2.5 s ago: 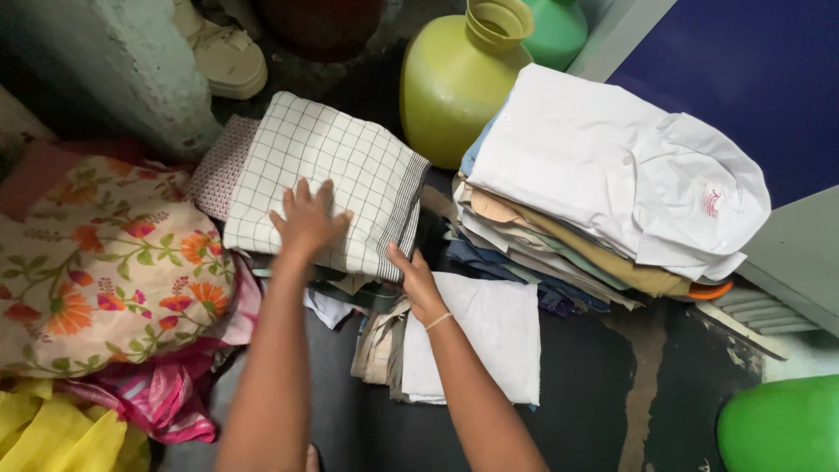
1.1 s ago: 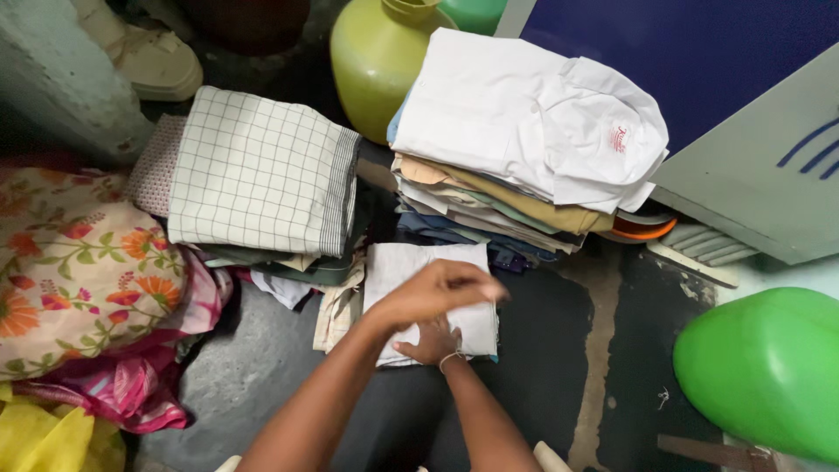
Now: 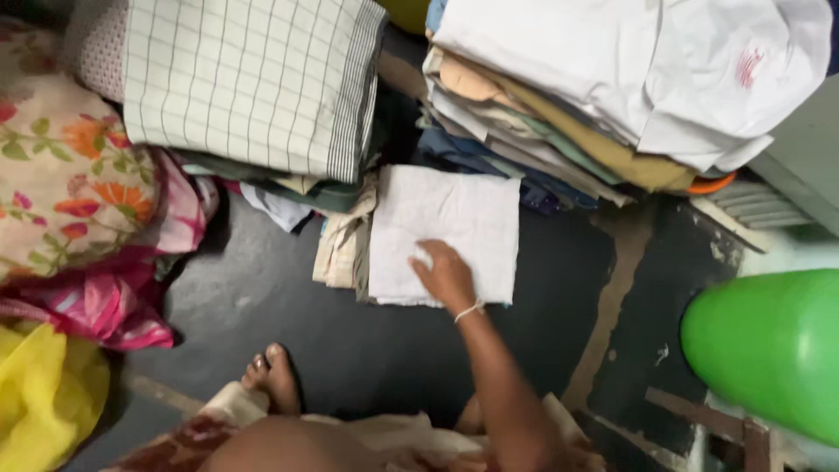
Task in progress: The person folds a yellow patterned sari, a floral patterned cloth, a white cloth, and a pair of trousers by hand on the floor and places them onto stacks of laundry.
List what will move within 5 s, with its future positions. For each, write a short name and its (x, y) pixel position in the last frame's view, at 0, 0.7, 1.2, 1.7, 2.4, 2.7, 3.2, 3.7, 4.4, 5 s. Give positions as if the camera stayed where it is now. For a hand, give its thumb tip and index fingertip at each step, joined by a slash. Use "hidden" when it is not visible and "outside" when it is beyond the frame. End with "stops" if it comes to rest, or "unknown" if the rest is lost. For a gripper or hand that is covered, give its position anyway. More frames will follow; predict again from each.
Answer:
white cloth: (444, 236) (444, 236) (444, 236) (462, 223) (425, 246) (453, 247) (451, 247) (438, 252) (453, 249) (445, 255)
left hand: (277, 360)/(271, 357) (277, 356)/(270, 357) (323, 316)/(317, 313) (422, 178)/(419, 171) (361, 216)/(376, 224) (385, 227)/(406, 231) (405, 250)/(404, 248) (413, 268)/(391, 243) (365, 195)/(363, 177) (398, 262)/(369, 215)
right hand: (412, 260)/(419, 245) (373, 286)/(379, 255) (376, 285)/(374, 272) (494, 222)/(484, 214) (487, 243)/(486, 238) (389, 281)/(401, 254) (425, 260)/(416, 257) (477, 240)/(462, 243) (607, 266)/(615, 264) (430, 282)/(450, 253)

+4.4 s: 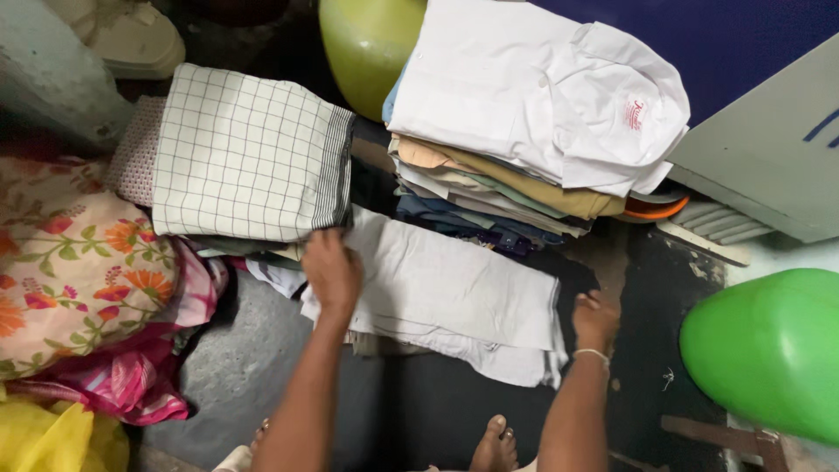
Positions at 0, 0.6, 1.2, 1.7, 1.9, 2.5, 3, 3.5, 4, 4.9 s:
left hand: (347, 250)/(344, 236) (385, 310)/(358, 271) (386, 310)/(356, 272) (396, 310)/(365, 270) (448, 328)/(431, 276) (404, 295)/(404, 277) (405, 305)/(410, 277) (405, 303)/(407, 276) (403, 298)/(400, 273) (379, 307)/(356, 266)
right hand: (581, 296)/(589, 294) (415, 325)/(431, 297) (539, 334)/(553, 345) (555, 331)/(558, 340) (585, 314)/(580, 313) (498, 339)/(498, 343) (540, 313)/(531, 315) (536, 348)/(539, 345) (562, 327)/(546, 334) (386, 290)/(405, 257)

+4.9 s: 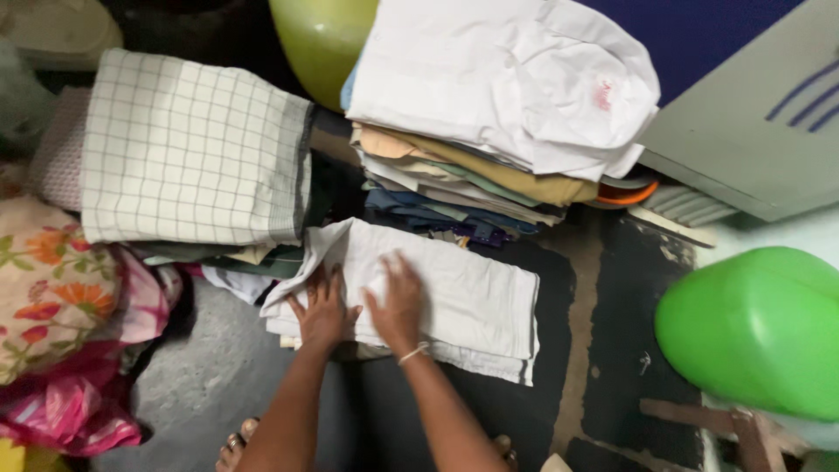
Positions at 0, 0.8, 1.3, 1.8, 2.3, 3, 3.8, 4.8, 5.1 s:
white cloth: (413, 299) (394, 303) (408, 295) (381, 271) (440, 314) (425, 314) (434, 314) (182, 109) (164, 123)
left hand: (360, 310)/(333, 269) (299, 279)/(255, 268) (305, 284)/(295, 279) (315, 226)/(328, 216) (439, 289)/(427, 257) (389, 320)/(365, 295) (405, 313)/(391, 307) (71, 116)/(58, 63) (191, 149)/(143, 113)
right hand: (365, 293)/(383, 258) (423, 299)/(457, 275) (407, 288)/(410, 278) (406, 264)/(402, 260) (511, 295)/(476, 291) (470, 293)/(501, 273) (471, 327)/(497, 316) (345, 169)/(348, 152) (267, 177)/(288, 158)

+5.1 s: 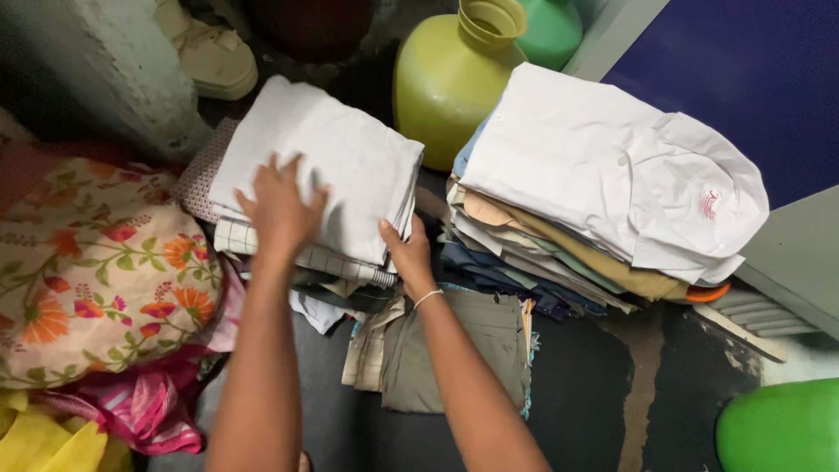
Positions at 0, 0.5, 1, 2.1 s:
olive green trousers: (452, 354) (452, 354) (452, 354) (511, 369)
left hand: (329, 190)/(298, 155) (357, 215)/(331, 184) (450, 315)/(454, 287) (505, 363)/(511, 356)
right hand: (379, 223)/(395, 208) (414, 316)/(428, 294) (464, 394)/(490, 368) (528, 365)/(520, 357)

